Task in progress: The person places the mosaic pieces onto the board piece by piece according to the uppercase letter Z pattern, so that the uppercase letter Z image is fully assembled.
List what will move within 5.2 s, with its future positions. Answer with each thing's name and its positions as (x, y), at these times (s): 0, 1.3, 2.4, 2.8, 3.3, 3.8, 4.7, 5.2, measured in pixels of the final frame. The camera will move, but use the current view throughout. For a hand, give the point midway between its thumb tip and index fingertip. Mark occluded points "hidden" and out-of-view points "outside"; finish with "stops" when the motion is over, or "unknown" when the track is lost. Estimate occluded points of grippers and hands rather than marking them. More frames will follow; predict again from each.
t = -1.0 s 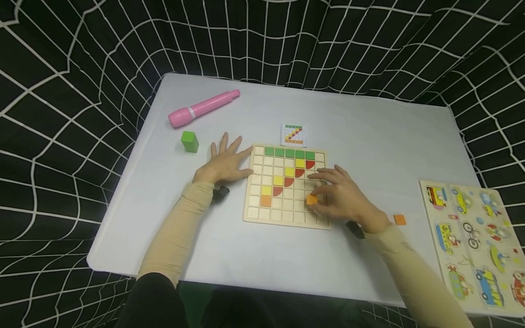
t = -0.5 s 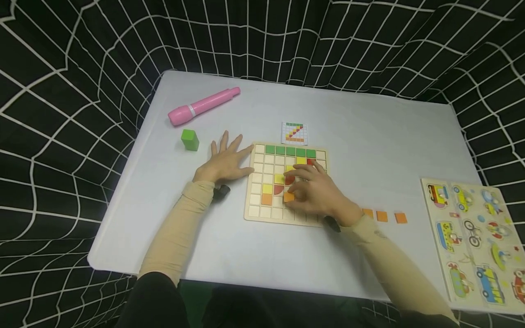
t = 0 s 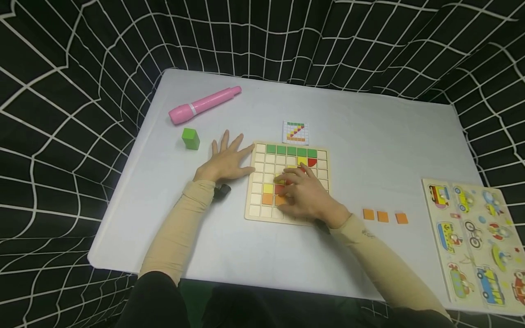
orange square mosaic tile: (368, 214) hidden (370, 214) (369, 211) (343, 203) (312, 200) (291, 202) (291, 202)
right hand: (285, 201) (329, 200) (380, 218) (378, 214) (353, 206) (318, 203) (299, 204) (313, 201)

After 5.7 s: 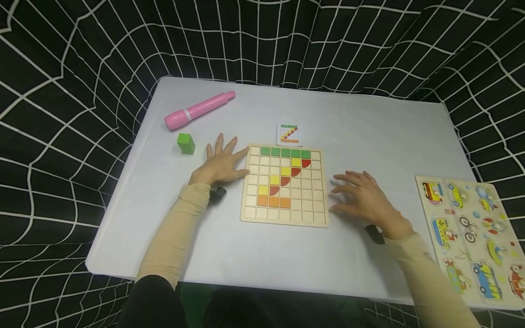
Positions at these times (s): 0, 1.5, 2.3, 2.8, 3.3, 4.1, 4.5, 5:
orange square mosaic tile: hidden (377, 213) (333, 198) (303, 200) (297, 202) stops
right hand: (339, 202) (386, 215) (340, 201) (308, 202) (302, 204) (304, 204) (318, 198) (350, 200)

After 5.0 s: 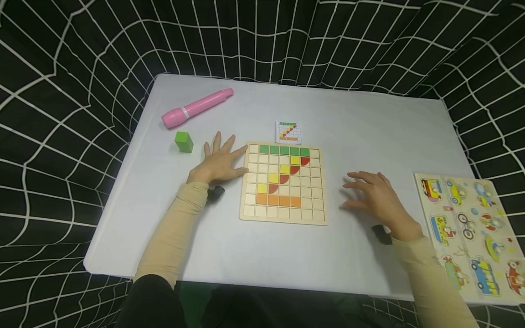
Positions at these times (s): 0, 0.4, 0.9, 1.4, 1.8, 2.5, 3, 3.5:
orange square mosaic tile: (395, 213) (395, 213) (395, 213) (395, 213) (392, 208) (355, 198) (328, 198) hidden
right hand: (350, 198) (381, 208) (399, 216) (400, 215) (400, 210) (361, 201) (335, 201) unknown

